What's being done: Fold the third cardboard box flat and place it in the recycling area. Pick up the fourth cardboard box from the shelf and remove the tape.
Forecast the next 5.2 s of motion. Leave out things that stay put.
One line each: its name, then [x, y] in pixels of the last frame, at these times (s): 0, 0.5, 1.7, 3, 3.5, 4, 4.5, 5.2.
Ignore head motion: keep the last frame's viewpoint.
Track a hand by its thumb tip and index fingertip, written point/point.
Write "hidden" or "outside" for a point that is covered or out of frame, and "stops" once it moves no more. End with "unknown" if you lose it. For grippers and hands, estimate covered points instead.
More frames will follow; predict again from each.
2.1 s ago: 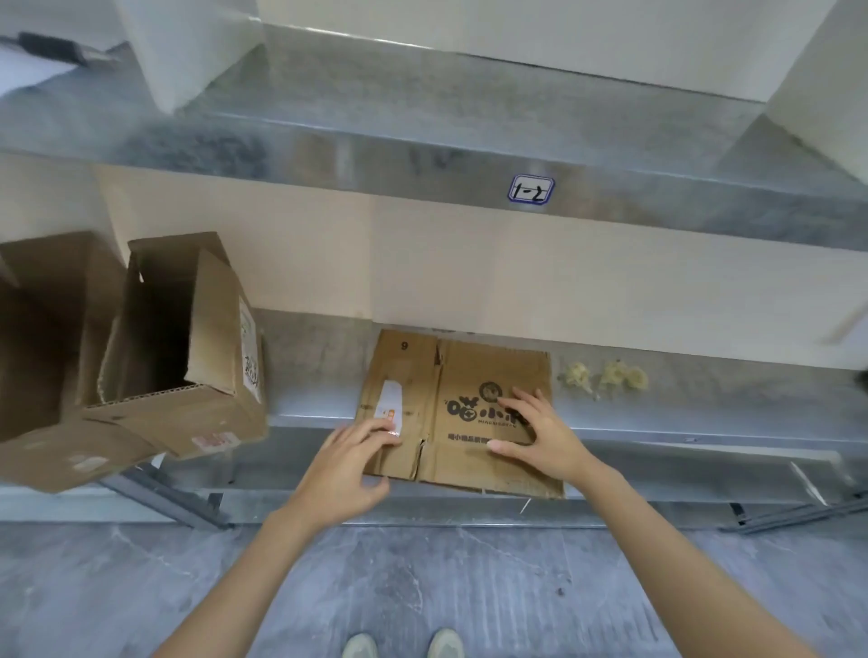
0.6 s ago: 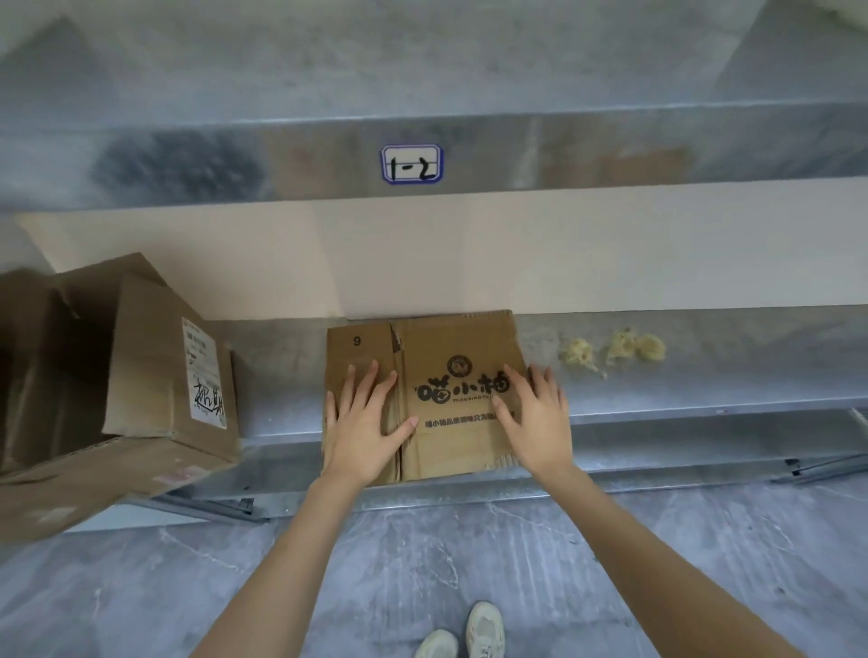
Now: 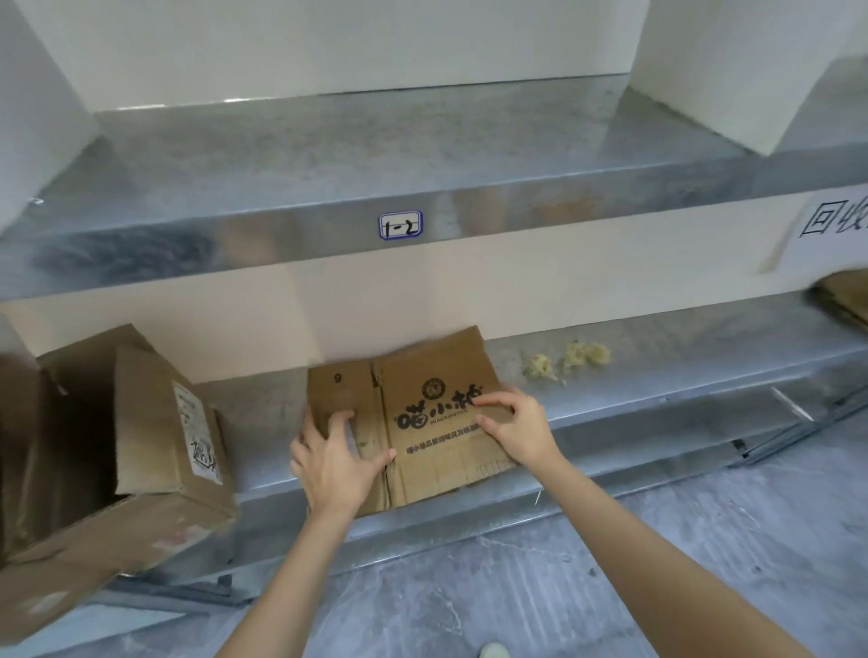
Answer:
flattened printed cardboard box: [410, 419] [507, 372] [802, 347] [761, 360] [764, 351] [775, 328] [775, 328] hidden
left hand: [396, 450]/[352, 415] [501, 400]/[467, 364] outside outside outside outside/[814, 298] [791, 400]/[688, 364] [378, 469]/[282, 448]
right hand: [475, 419]/[471, 402] [600, 384]/[612, 362] outside outside outside [860, 284]/[837, 244] [745, 339]/[713, 285] [402, 376]/[368, 327]

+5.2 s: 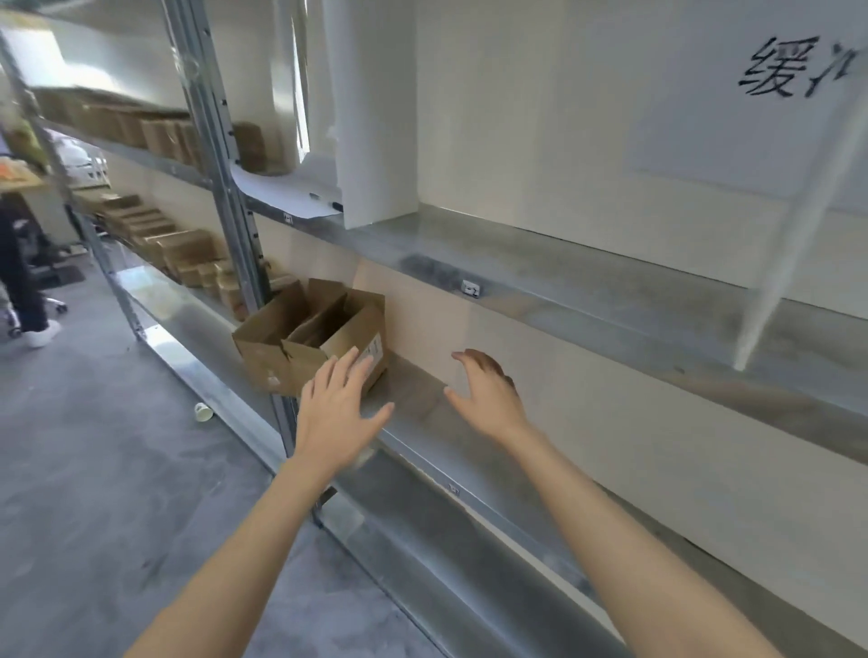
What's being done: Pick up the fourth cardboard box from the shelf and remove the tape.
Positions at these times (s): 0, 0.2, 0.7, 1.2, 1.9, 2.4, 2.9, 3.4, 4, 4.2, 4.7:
small cardboard box with white shipping label: [342, 339] [342, 339] [345, 345] [347, 346] [409, 376] [418, 379] [422, 382] [417, 374] [405, 367] [417, 380] [417, 375]
left hand: [389, 402]/[369, 362] [359, 361]/[343, 330] [347, 343]/[345, 317] [344, 342]/[351, 319] [377, 363]/[392, 355] [380, 363]/[384, 325] [370, 409]/[374, 369] [374, 389]/[370, 344] [375, 364]/[366, 335] [389, 362]/[381, 337] [392, 350]/[386, 321]
right hand: [449, 386]/[456, 352] [411, 350]/[418, 319] [388, 334]/[402, 310] [399, 350]/[413, 334] [435, 377]/[444, 371] [456, 387]/[470, 374] [455, 426]/[478, 410] [443, 398]/[470, 382] [431, 369]/[466, 344] [454, 365]/[477, 356] [447, 367]/[490, 358]

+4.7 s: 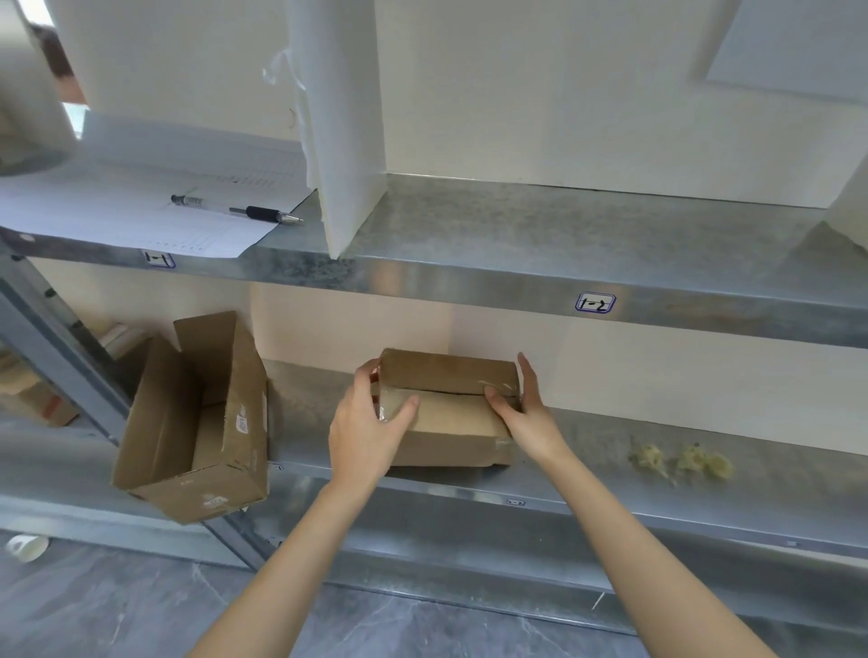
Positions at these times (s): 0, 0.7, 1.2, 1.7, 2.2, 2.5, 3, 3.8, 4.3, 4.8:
small cardboard box with white shipping label: [446, 408] [438, 418] [437, 419] [436, 419] [437, 429] [436, 432] [436, 434] [435, 432] stops
piece of clear packing tape: hidden hidden hidden [503, 422] [503, 422] [503, 422] [503, 422] [504, 416] [506, 412] [516, 409]
left hand: [413, 395]/[381, 358] [406, 408]/[378, 369] [455, 384]/[446, 365] [459, 394]/[447, 375] [458, 405]/[447, 385] [459, 409]/[446, 389] [458, 412]/[446, 391] [458, 410]/[445, 388] [458, 407]/[446, 386] [458, 401]/[445, 382]
right hand: [487, 385]/[519, 351] [463, 395]/[483, 366] [468, 393]/[482, 367] [514, 389]/[508, 380] [478, 385]/[477, 390] [477, 396]/[484, 390] [478, 399]/[500, 375] [495, 391]/[515, 389] [511, 389]/[501, 387] [540, 395]/[524, 397]

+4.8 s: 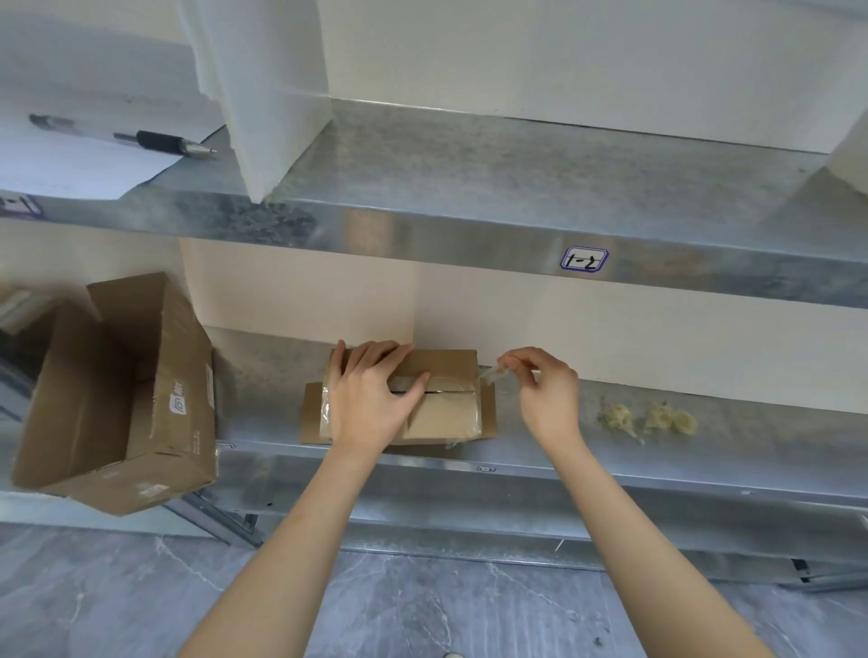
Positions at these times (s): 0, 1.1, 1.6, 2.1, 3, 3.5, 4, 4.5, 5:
piece of clear packing tape: [488, 380] [476, 388] [475, 392] [480, 391] [493, 394] [489, 400] [497, 415] [496, 408] [481, 409]
left hand: [424, 370]/[410, 350] [439, 377]/[409, 351] [463, 372]/[450, 346] [471, 370]/[450, 347] [471, 367]/[448, 345] [472, 365]/[448, 343] [468, 363]/[446, 341] [468, 363]/[445, 339] [458, 378]/[451, 347]
right hand: [513, 360]/[496, 364] [470, 389]/[477, 362] [474, 384]/[476, 347] [485, 384]/[478, 380] [494, 386]/[509, 368] [473, 393]/[482, 389] [494, 411]/[494, 400] [488, 415]/[481, 393] [478, 401]/[480, 385]

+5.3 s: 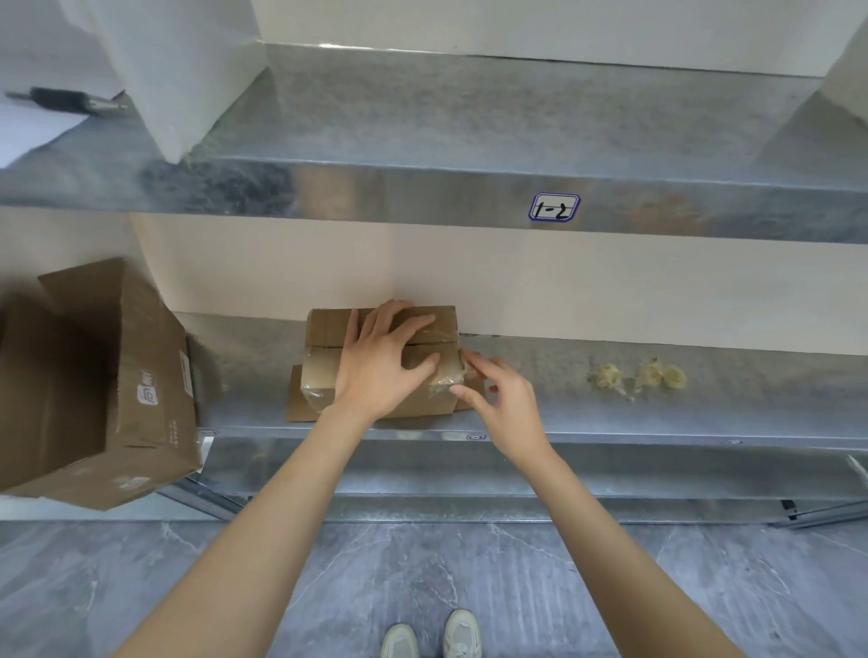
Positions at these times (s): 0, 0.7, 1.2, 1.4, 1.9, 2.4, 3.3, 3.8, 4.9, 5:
piece of clear packing tape: [453, 384] [451, 382] [474, 358] [442, 355] [401, 342] [359, 329] [353, 326] [354, 319] [346, 328] [347, 326]
left hand: [435, 352]/[430, 316] [434, 346]/[430, 313] [428, 351]/[421, 313] [412, 355]/[409, 310] [368, 372]/[306, 317] [350, 403]/[300, 343] [317, 330]/[314, 314] [284, 322]/[272, 307] [283, 350]/[289, 348] [280, 351]/[289, 349]
right hand: [450, 384]/[459, 352] [460, 380]/[458, 379] [457, 355]/[460, 357] [415, 365]/[433, 338] [422, 341]/[431, 353] [336, 348]/[359, 336] [345, 344]/[359, 325] [348, 336]/[359, 319] [330, 347]/[355, 325] [334, 345]/[356, 325]

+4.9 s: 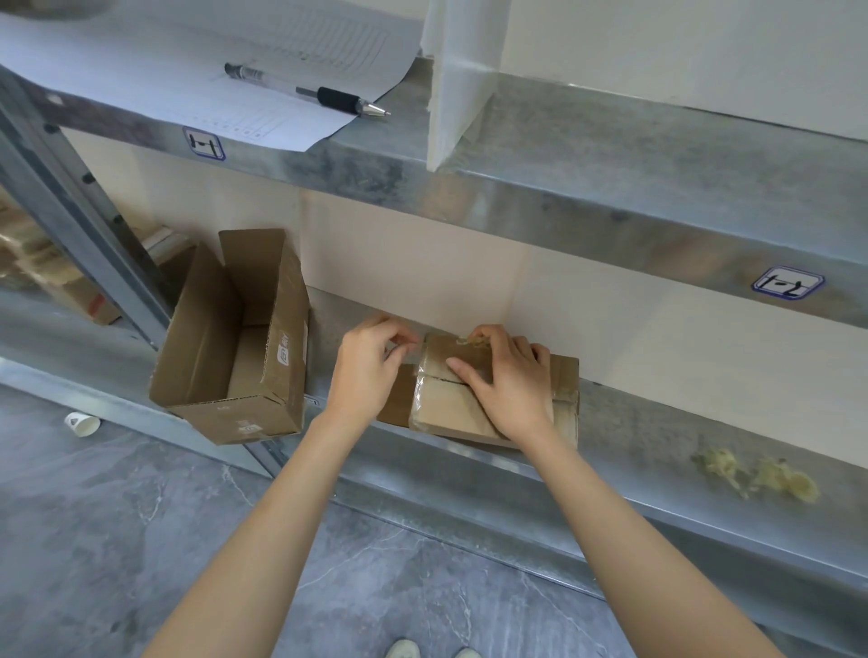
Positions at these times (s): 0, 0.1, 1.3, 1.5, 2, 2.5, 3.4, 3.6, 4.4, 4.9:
piece of clear packing tape: [471, 341] [471, 339] [473, 335] [471, 334] [473, 330] [475, 328] [476, 328] [477, 330] [499, 331] [514, 331]
piece of clear packing tape: [419, 368] [419, 368] [419, 373] [417, 379] [416, 386] [417, 388] [417, 396] [416, 399] [467, 328] [513, 331]
left hand: [406, 347]/[414, 346] [405, 346]/[414, 347] [417, 351]/[424, 337] [404, 363]/[412, 350] [400, 379]/[413, 368] [405, 385]/[417, 373] [418, 401]/[415, 380] [403, 399]/[414, 390] [459, 338]/[463, 316] [397, 349]/[393, 329]
right hand: [453, 356]/[477, 340] [456, 355]/[477, 340] [457, 348]/[476, 334] [458, 346]/[476, 332] [461, 340]/[477, 327] [460, 338]/[476, 327] [460, 337]/[475, 325] [460, 337]/[474, 326] [478, 323]/[472, 332] [498, 320]/[503, 317]

